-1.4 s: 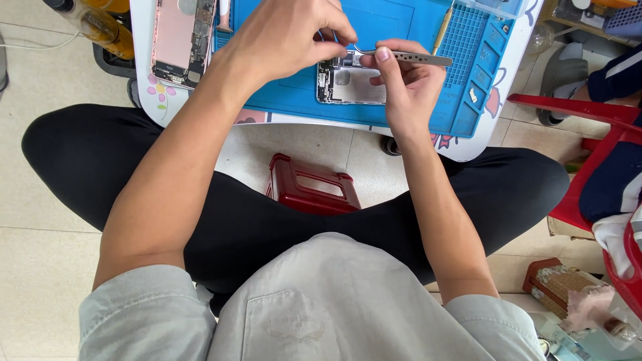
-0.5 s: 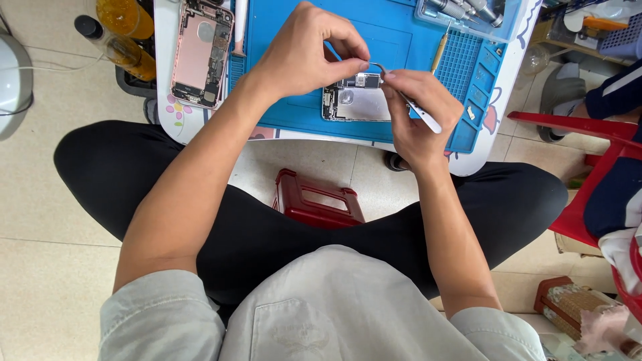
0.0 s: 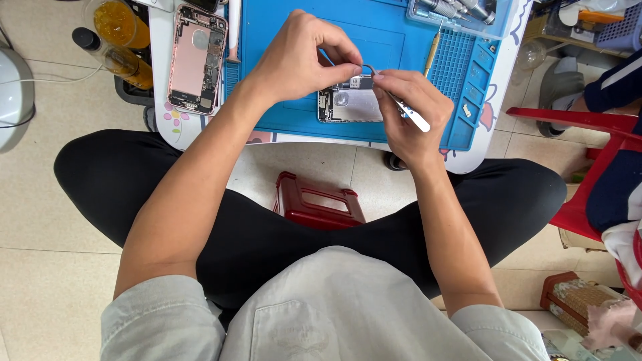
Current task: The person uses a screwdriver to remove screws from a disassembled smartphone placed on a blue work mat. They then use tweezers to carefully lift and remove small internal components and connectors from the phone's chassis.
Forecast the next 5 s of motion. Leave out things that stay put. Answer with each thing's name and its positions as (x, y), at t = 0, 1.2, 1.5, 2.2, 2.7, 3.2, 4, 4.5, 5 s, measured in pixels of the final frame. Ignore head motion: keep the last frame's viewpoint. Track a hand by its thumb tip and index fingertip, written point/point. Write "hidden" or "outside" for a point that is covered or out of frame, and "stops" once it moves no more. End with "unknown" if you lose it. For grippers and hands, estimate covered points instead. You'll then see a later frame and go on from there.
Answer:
curved metal tweezers: (397, 101) (387, 91) (384, 71) (389, 26) (391, 26) (401, 37) (372, 89) (358, 80) (356, 78)
opened silver phone chassis: (360, 99) (360, 99) (360, 99) (356, 97) (356, 97) (357, 97) (352, 105) stops
left hand: (361, 67)/(360, 70) (352, 63)/(352, 61) (335, 61)/(337, 33) (321, 100)/(321, 73) (322, 102)/(321, 73) (323, 99)/(318, 72) (316, 81)/(315, 85) (318, 76)/(317, 77) (318, 77)/(316, 78)
right hand: (378, 83)/(373, 81) (367, 77)/(365, 73) (368, 62)/(365, 58) (378, 17)/(377, 8) (378, 18)/(377, 8) (388, 29)/(386, 19) (356, 83)/(354, 80) (344, 78)/(338, 74) (341, 76)/(334, 75)

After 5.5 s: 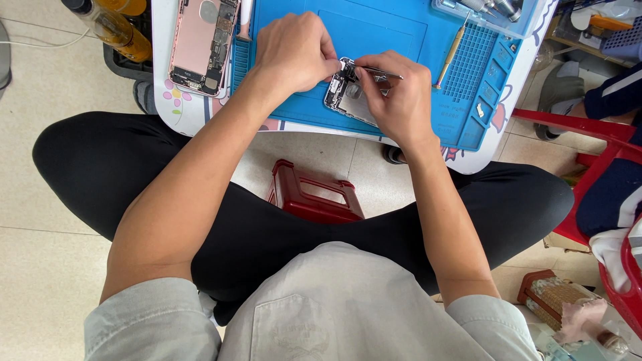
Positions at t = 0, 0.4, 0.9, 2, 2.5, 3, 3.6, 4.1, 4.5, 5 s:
curved metal tweezers: (374, 70) (369, 71) (369, 83) (379, 69) (386, 66) (385, 67) (381, 70) stops
left hand: (337, 65)/(332, 67) (339, 62)/(331, 66) (340, 64)/(334, 66) (337, 65)/(333, 63) (346, 62)/(342, 55) stops

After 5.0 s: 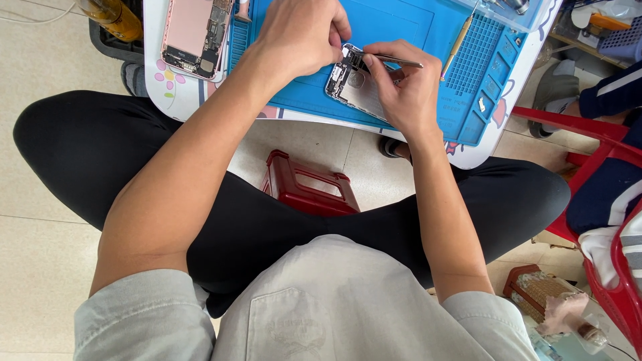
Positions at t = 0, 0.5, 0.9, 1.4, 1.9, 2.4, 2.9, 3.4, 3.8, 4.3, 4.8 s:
curved metal tweezers: (387, 59) (386, 59) (385, 59) (384, 60) (379, 62) (384, 61) (395, 58) (475, 69) (484, 80) (472, 99) (466, 101)
opened silver phone chassis: (366, 86) (367, 85) (366, 85) (366, 85) (366, 86) (367, 85) (368, 88) (388, 89) stops
left hand: (342, 56)/(343, 38) (344, 57)/(343, 38) (343, 57)/(343, 38) (343, 49)/(344, 40) (346, 50)/(344, 40) (344, 50)/(346, 35) (352, 39)/(348, 44) (412, 42)/(412, 39) (421, 60)/(421, 54) stops
right hand: (369, 54)/(364, 52) (368, 54)/(361, 51) (369, 54)/(363, 53) (367, 54)/(361, 52) (363, 56)/(358, 52) (367, 55)/(361, 54) (375, 49)/(371, 48) (450, 56)/(446, 52) (454, 67)/(450, 64) (447, 74)/(443, 78) (442, 75)/(438, 78)

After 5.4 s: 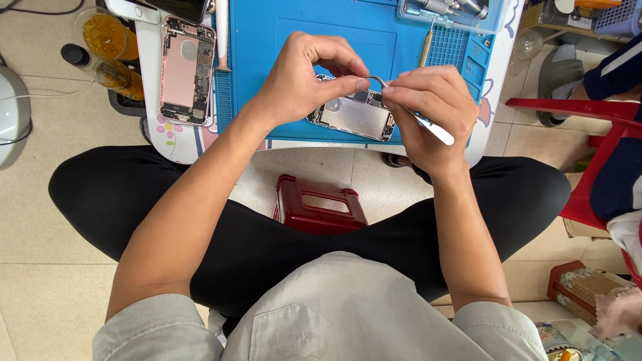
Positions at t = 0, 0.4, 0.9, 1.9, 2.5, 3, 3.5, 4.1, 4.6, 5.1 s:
curved metal tweezers: (413, 113) (417, 81) (389, 33) (388, 33) (390, 33) (360, 98) (354, 101) (346, 107) (364, 84) (377, 69)
small square metal phone component: hidden hidden hidden hidden hidden (319, 80) (319, 80) (319, 80) (326, 75) (335, 65)
left hand: (370, 81)/(369, 79) (345, 69)/(345, 53) (324, 87)/(320, 73) (316, 78)/(316, 81) (321, 81)/(317, 78) (317, 88)/(318, 72) (317, 87)/(319, 71) (313, 85)/(319, 71) (322, 77)/(322, 69) (333, 72)/(327, 57)
right hand: (387, 92)/(383, 96) (392, 66)/(387, 61) (379, 28)/(379, 11) (378, 25)/(377, 12) (379, 26)/(378, 12) (339, 91)/(334, 86) (335, 93)/(331, 87) (330, 94)/(326, 90) (343, 79)/(340, 75) (356, 65)/(350, 65)

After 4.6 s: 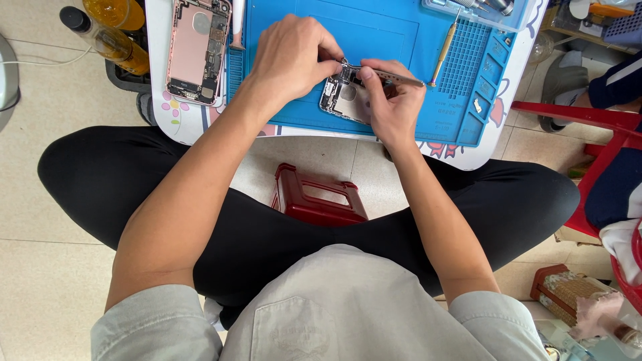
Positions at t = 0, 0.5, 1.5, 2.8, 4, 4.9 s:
curved metal tweezers: (386, 74) (400, 60) (404, 60) (422, 42) (413, 32) (415, 25)
small square metal phone component: (344, 62) (354, 52) (358, 41) (381, 17) (387, 2) outside
left hand: (341, 64)/(341, 55) (354, 60)/(349, 43) (354, 35)/(356, 30) (351, 30)/(350, 21) (361, 57)/(357, 47) (364, 60)/(359, 50)
right hand: (365, 68)/(361, 63) (380, 54)/(372, 54) (385, 50)/(379, 48) (409, 28)/(402, 23) (402, 24)/(398, 11) (406, 18)/(404, 4)

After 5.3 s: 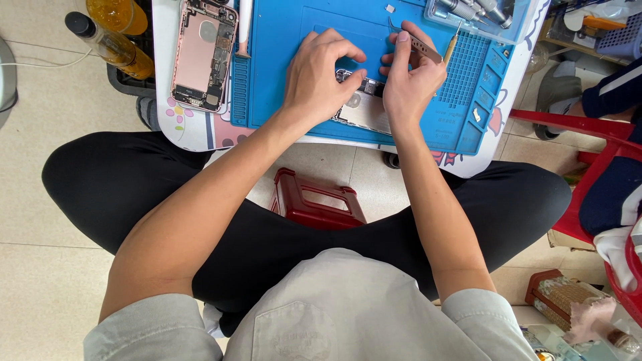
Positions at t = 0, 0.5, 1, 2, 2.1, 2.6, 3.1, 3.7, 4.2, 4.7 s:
curved metal tweezers: (415, 43) (417, 37) (413, 37) (416, 39) (416, 43) (385, 111) (374, 116) (377, 116) (373, 117) (380, 107)
left hand: (367, 70)/(363, 60) (368, 71)/(364, 62) (369, 72)/(364, 63) (367, 75)/(363, 61) (357, 79)/(354, 59) (339, 74)/(343, 68) (340, 71)/(341, 66) (339, 78)/(342, 65) stops
right hand: (406, 35)/(401, 24) (407, 29)/(403, 16) (403, 28)/(401, 14) (404, 29)/(402, 16) (405, 34)/(403, 20) (375, 94)/(365, 91) (362, 99)/(355, 94) (365, 99)/(355, 94) (361, 100)/(353, 93) (370, 92)/(359, 87)

